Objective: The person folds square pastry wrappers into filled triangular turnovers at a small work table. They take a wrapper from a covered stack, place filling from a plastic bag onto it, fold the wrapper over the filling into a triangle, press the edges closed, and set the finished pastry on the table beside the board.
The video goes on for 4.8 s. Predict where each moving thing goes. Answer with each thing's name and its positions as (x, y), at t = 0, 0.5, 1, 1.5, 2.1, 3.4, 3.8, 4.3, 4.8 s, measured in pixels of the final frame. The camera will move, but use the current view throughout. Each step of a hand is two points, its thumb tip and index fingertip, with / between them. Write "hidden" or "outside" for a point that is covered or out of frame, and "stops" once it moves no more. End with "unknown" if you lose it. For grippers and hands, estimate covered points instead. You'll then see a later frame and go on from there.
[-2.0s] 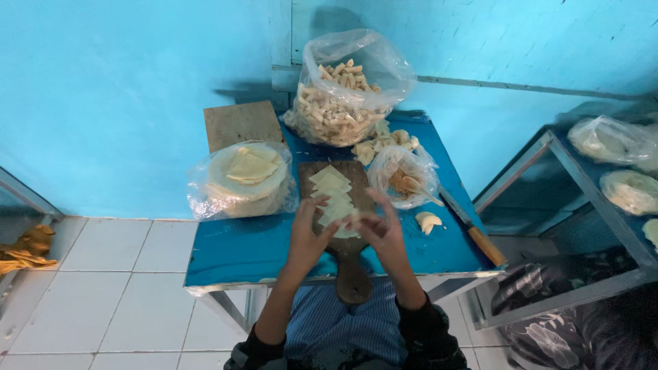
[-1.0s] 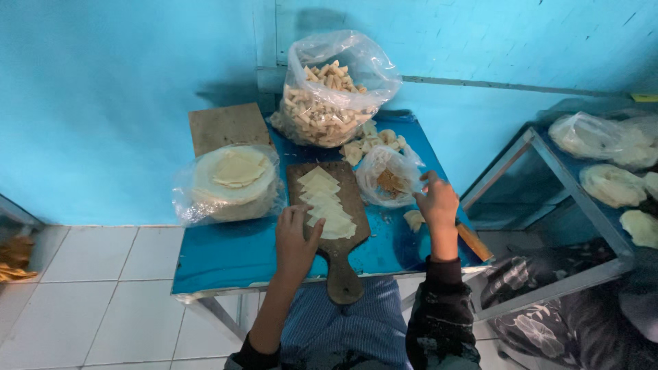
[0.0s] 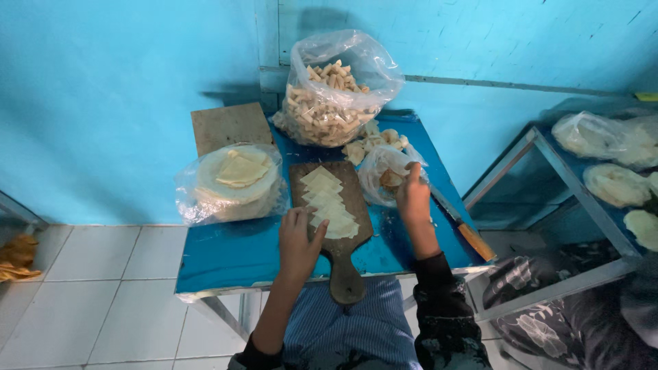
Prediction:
small plastic spoon: (400, 177) (403, 176) (403, 190) (357, 224) (426, 205) (412, 191) stops
left hand: (326, 222)/(314, 210) (323, 223)/(313, 212) (322, 232)/(311, 225) (322, 224)/(316, 214) (321, 225)/(315, 215) (335, 230)/(330, 214) (322, 234)/(322, 222) (322, 234)/(321, 231) (320, 234)/(320, 230)
right hand: (407, 178)/(410, 167) (411, 177)/(421, 169) (417, 193)/(432, 185) (371, 228)/(380, 220) (423, 193)/(430, 187) (349, 229)/(362, 203) (355, 231)/(370, 205) (362, 237)/(378, 210) (366, 237)/(384, 212)

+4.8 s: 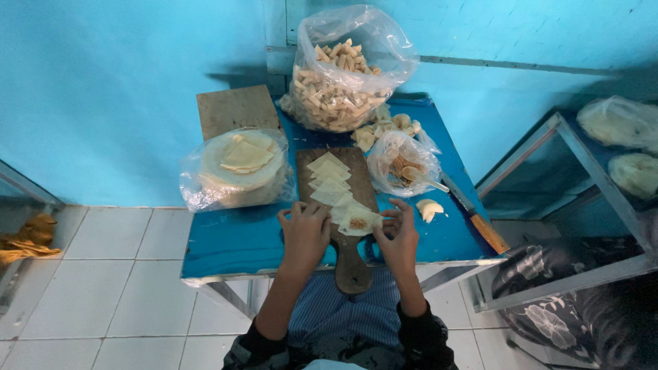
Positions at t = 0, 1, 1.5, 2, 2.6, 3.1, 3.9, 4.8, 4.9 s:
left hand: (327, 222)/(327, 217) (341, 227)/(337, 220) (350, 223)/(349, 215) (352, 229)/(351, 215) (351, 229)/(353, 215) (353, 227)/(355, 221) (350, 225)/(350, 222) (347, 219)/(348, 212) (349, 215)/(349, 210)
right hand: (374, 225)/(393, 200) (369, 230)/(389, 207) (369, 226)/(387, 208) (366, 227)/(382, 207) (361, 247)/(376, 214) (363, 223)/(376, 196) (364, 224)/(365, 193) (361, 217)/(359, 195) (358, 217)/(359, 196)

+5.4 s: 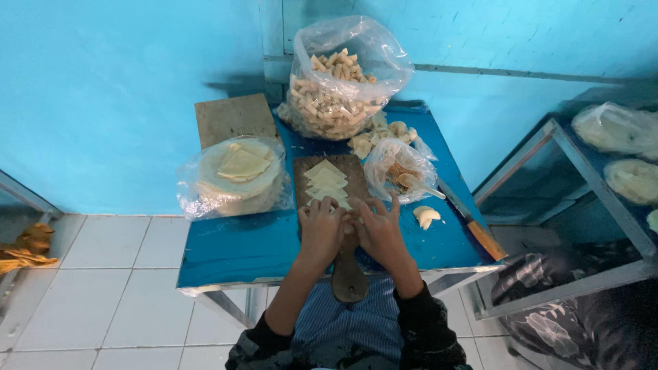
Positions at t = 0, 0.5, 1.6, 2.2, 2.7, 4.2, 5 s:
small plastic spoon: (421, 186) (421, 186) (421, 186) (418, 182) (420, 173) (410, 172) (368, 218)
pale pastry wrapper: (347, 216) (352, 213) (370, 58) hidden hidden hidden hidden
left hand: (343, 219)/(343, 211) (351, 217)/(343, 192) (335, 206)/(331, 194) (339, 211)/(331, 198) (340, 211)/(332, 199) (338, 217)/(327, 205) (336, 229)/(324, 217)
right hand: (355, 224)/(351, 201) (360, 214)/(371, 184) (404, 111)/(429, 64) (423, 190)/(427, 172) (432, 174)/(434, 163) (417, 172)/(430, 164) (384, 224)/(392, 215)

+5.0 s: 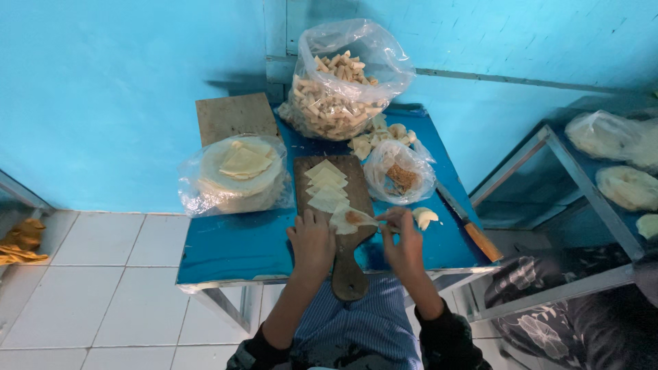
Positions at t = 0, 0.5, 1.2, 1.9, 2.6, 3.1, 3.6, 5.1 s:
small plastic spoon: (366, 219) (399, 201) (412, 188) stops
pale pastry wrapper: (344, 221) (344, 221) (345, 222) (343, 221) (342, 220) (340, 218) (340, 221) (334, 209)
left hand: (333, 229)/(321, 218) (332, 226)/(325, 215) (336, 222)/(335, 215) (342, 229)/(339, 226) (338, 227)/(337, 224) (333, 224)/(334, 222) (334, 228)/(335, 226) (329, 212)/(328, 196)
right hand: (381, 225)/(389, 216) (408, 210)/(412, 200) (355, 223)/(362, 200) (347, 232)/(353, 206) (349, 232)/(351, 207) (351, 225)/(342, 200) (348, 228)/(344, 200) (341, 212)/(339, 190)

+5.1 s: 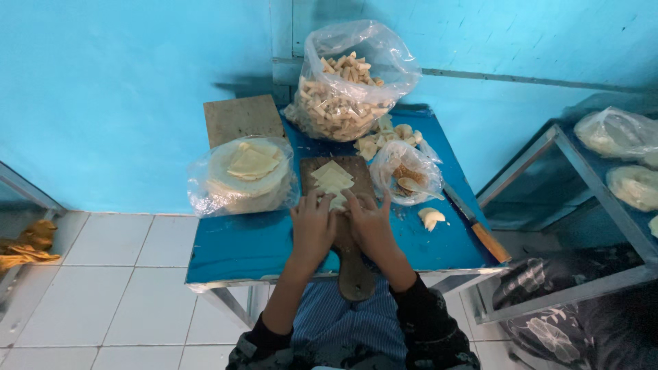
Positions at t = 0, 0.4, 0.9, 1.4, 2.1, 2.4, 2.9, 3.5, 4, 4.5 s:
small plastic spoon: (418, 189) (418, 189) (418, 189) (418, 189) (419, 180) (409, 175) (410, 171) (415, 174) (376, 192) (347, 206)
pale pastry wrapper: (340, 210) (353, 212) (358, 215) (372, 83) hidden hidden hidden hidden hidden hidden
left hand: (335, 212)/(334, 197) (349, 219)/(340, 193) (346, 217)/(337, 193) (341, 213)/(335, 194) (339, 214)/(330, 216) (337, 215)/(330, 215) (337, 215)/(331, 214) (328, 214)/(320, 204) (325, 211)/(314, 197) (323, 198)/(318, 192)
right hand: (347, 213)/(345, 191) (360, 213)/(368, 188) (356, 218)/(366, 185) (393, 126)/(419, 74) (427, 188)/(432, 171) (418, 172)/(423, 159) (419, 169)/(429, 160) (429, 172)/(441, 162) (396, 189)/(407, 179) (364, 222)/(358, 210)

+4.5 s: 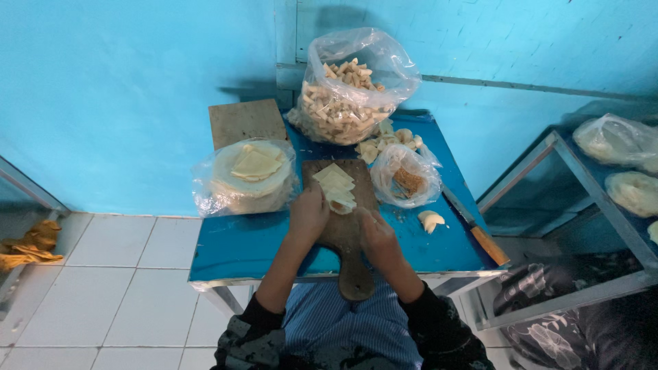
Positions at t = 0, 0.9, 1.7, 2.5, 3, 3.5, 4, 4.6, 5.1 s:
small plastic spoon: (347, 209) (422, 189) stops
left hand: (324, 201)/(320, 195) (335, 205)/(336, 198) (340, 205)/(336, 195) (337, 209)/(338, 205) (337, 202)/(337, 200) (338, 205)/(338, 203) (334, 202)/(336, 199) stops
right hand: (364, 225)/(359, 212) (352, 206)/(358, 191) (351, 202)/(359, 177) (347, 214)/(345, 185) (349, 204)/(352, 177) (347, 209)/(343, 184) (350, 202)/(346, 176) (346, 201)/(342, 179) (344, 198)/(342, 177)

